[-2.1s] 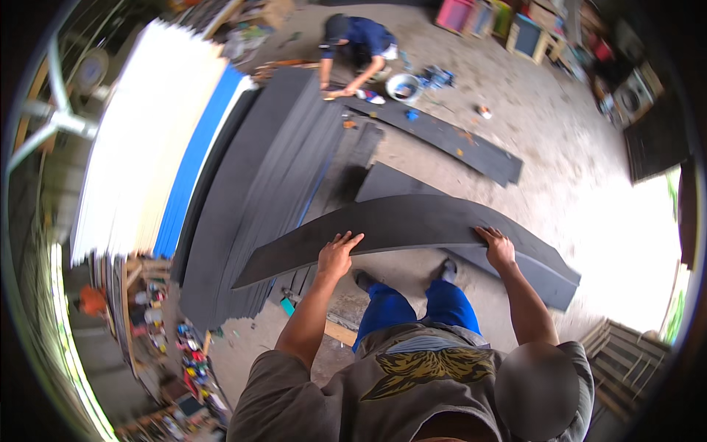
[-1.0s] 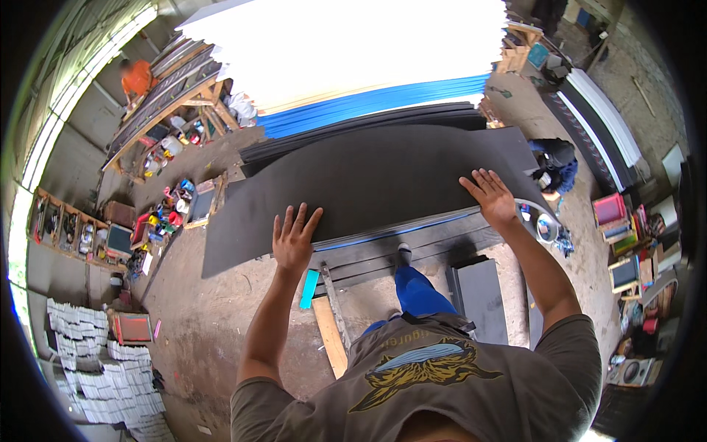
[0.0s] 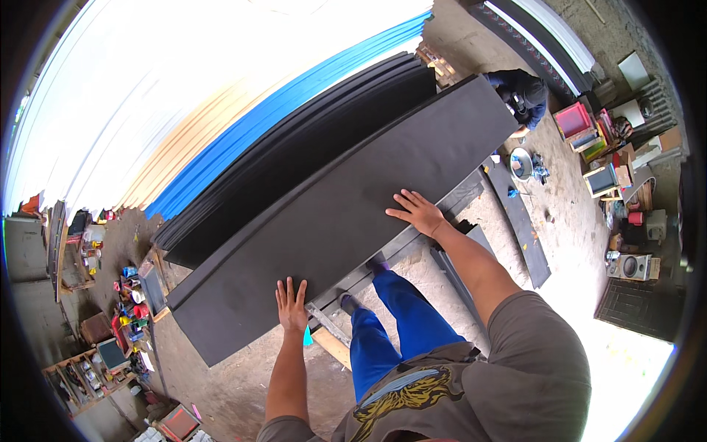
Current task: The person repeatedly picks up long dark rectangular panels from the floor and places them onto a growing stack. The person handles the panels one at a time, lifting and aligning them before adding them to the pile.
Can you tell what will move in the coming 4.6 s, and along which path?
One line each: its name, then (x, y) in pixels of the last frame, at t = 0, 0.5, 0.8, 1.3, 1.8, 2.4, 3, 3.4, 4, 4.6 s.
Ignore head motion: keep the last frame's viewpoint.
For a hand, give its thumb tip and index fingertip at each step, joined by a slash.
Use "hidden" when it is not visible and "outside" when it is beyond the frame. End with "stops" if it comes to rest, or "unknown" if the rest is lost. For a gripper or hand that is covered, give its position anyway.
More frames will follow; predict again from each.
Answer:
long dark gray foam panel: (348, 212) (328, 218) (319, 224) (314, 226) (321, 225) (321, 219) (329, 208) (343, 210) (477, 204) (477, 204)
left hand: (300, 304)/(304, 280) (313, 292)/(316, 266) (317, 283)/(322, 257) (322, 282)/(320, 256) (321, 285)/(317, 257) (340, 278)/(323, 244) (340, 286)/(317, 252) (326, 272)/(303, 236) (421, 320)/(421, 295) (462, 331)/(473, 314)
right hand: (408, 214)/(387, 210) (414, 204)/(393, 201) (429, 195)/(402, 188) (421, 207)/(395, 190) (416, 219)/(395, 195) (328, 195)/(321, 166) (322, 198)/(318, 169) (363, 236)/(364, 210) (437, 311)/(449, 292) (470, 344)/(486, 330)

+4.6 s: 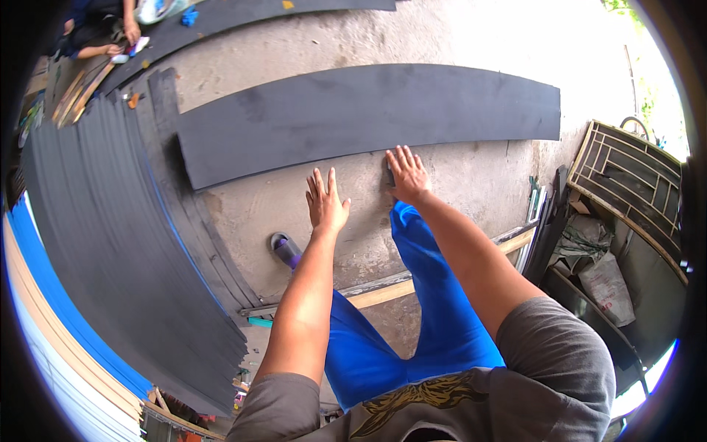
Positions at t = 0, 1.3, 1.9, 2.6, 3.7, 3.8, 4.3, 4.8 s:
long dark gray foam panel: (376, 110) (412, 116) (418, 132) (167, 279) (108, 348) (112, 328) (125, 300) (112, 323)
left hand: (347, 200)/(330, 168) (323, 148)/(337, 126) (315, 214)/(324, 172) (217, 387)/(184, 383) (174, 403)/(153, 401) (174, 386)/(155, 383) (202, 380)/(180, 372) (186, 394)/(163, 389)
right hand: (390, 191)/(389, 149) (496, 136)/(482, 115) (514, 151)/(493, 128) (269, 191)/(182, 214) (67, 315)/(70, 326) (77, 298)/(78, 307) (102, 283)/(101, 293) (87, 306)/(86, 317)

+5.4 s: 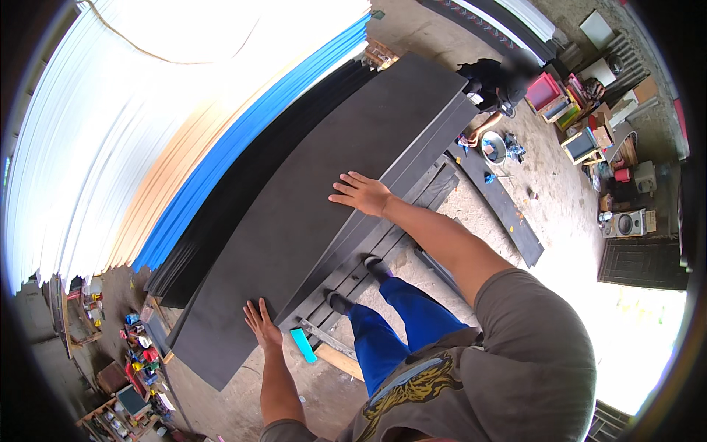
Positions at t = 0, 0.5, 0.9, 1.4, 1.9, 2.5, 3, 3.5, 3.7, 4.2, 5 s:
long dark gray foam panel: (304, 204) (314, 209) (313, 209) (299, 227) (322, 218) (327, 218) (328, 216) (327, 211) (328, 210) (333, 204) (351, 195)
left hand: (266, 325)/(260, 298) (267, 325)/(264, 295) (270, 324)/(268, 295) (314, 310)/(283, 284) (309, 305)/(284, 286) (312, 311)/(287, 292) (307, 318)/(280, 297) (318, 307)/(287, 281) (324, 287)/(297, 262) (307, 266)/(284, 256) (300, 261)/(276, 251)
right hand: (353, 200)/(330, 196) (365, 210)/(338, 208) (374, 210)/(344, 208) (316, 199)/(303, 173) (296, 194)/(298, 174) (302, 201)/(304, 185) (295, 209)/(295, 192) unknown

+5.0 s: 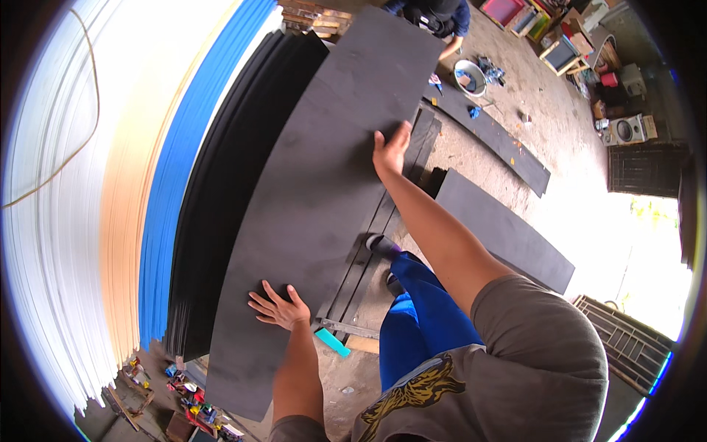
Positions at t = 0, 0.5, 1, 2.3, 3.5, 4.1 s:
long dark gray foam panel: (309, 204) (301, 183) (338, 158) stops
long dark gray foam panel: (506, 232) (506, 232) (506, 232) (509, 241) (525, 250) (538, 265)
left hand: (288, 284)/(261, 282) (268, 274)/(243, 274) (458, 268)/(459, 244) (492, 262)/(495, 246) (491, 247)/(491, 244) (499, 280)/(501, 271)
right hand: (377, 132)/(407, 122) (360, 259)/(357, 229) (467, 278)/(475, 257) (507, 260)/(505, 249) (536, 277)/(533, 267) (557, 278)/(553, 269)

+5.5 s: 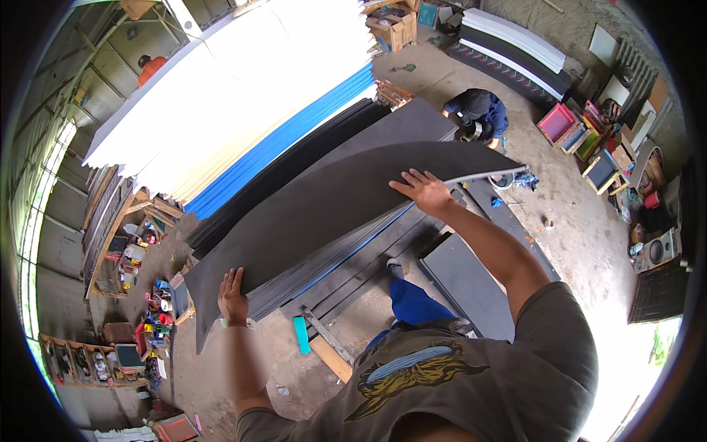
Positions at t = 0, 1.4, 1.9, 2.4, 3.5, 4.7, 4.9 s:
long dark gray foam panel: (326, 204) (318, 190) (324, 184) (330, 188) (348, 170) (366, 159) (366, 159)
left hand: (237, 292)/(240, 268) (285, 285)/(273, 259) (287, 283)/(275, 257) unknown
right hand: (415, 193)/(393, 181) (387, 192)/(366, 185) (388, 192)/(366, 184) (386, 192)/(364, 183) (359, 200)/(361, 185) (451, 325)/(464, 305) (466, 346)/(481, 327)

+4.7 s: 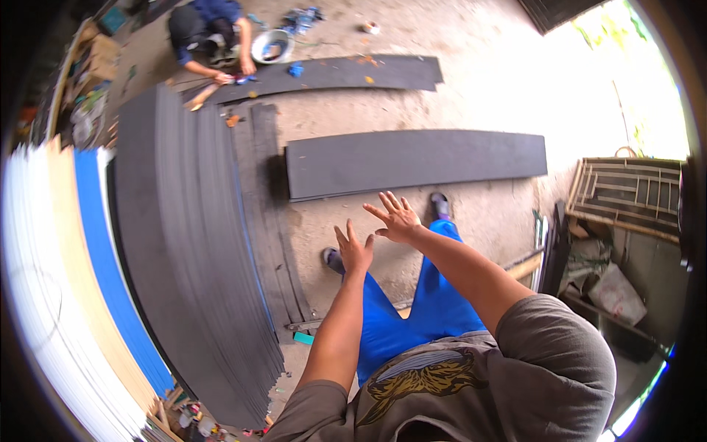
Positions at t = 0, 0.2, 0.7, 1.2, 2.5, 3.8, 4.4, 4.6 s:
long dark gray foam panel: (420, 158) (420, 158) (420, 158) (437, 162) (457, 173) (235, 321) (161, 332) (145, 332)
left hand: (372, 236)/(347, 219) (398, 226)/(378, 205) (417, 199)/(404, 178) (413, 203)/(406, 177) (413, 208)/(416, 196) (280, 430)/(260, 422) (243, 435)/(222, 427) (228, 428)/(204, 421)
right hand: (377, 234)/(365, 205) (417, 221)/(410, 190) (449, 189)/(441, 173) (453, 184)/(443, 173) (519, 170)/(504, 160) (326, 141)/(276, 162) (146, 187)/(125, 217) (124, 193)/(109, 223)

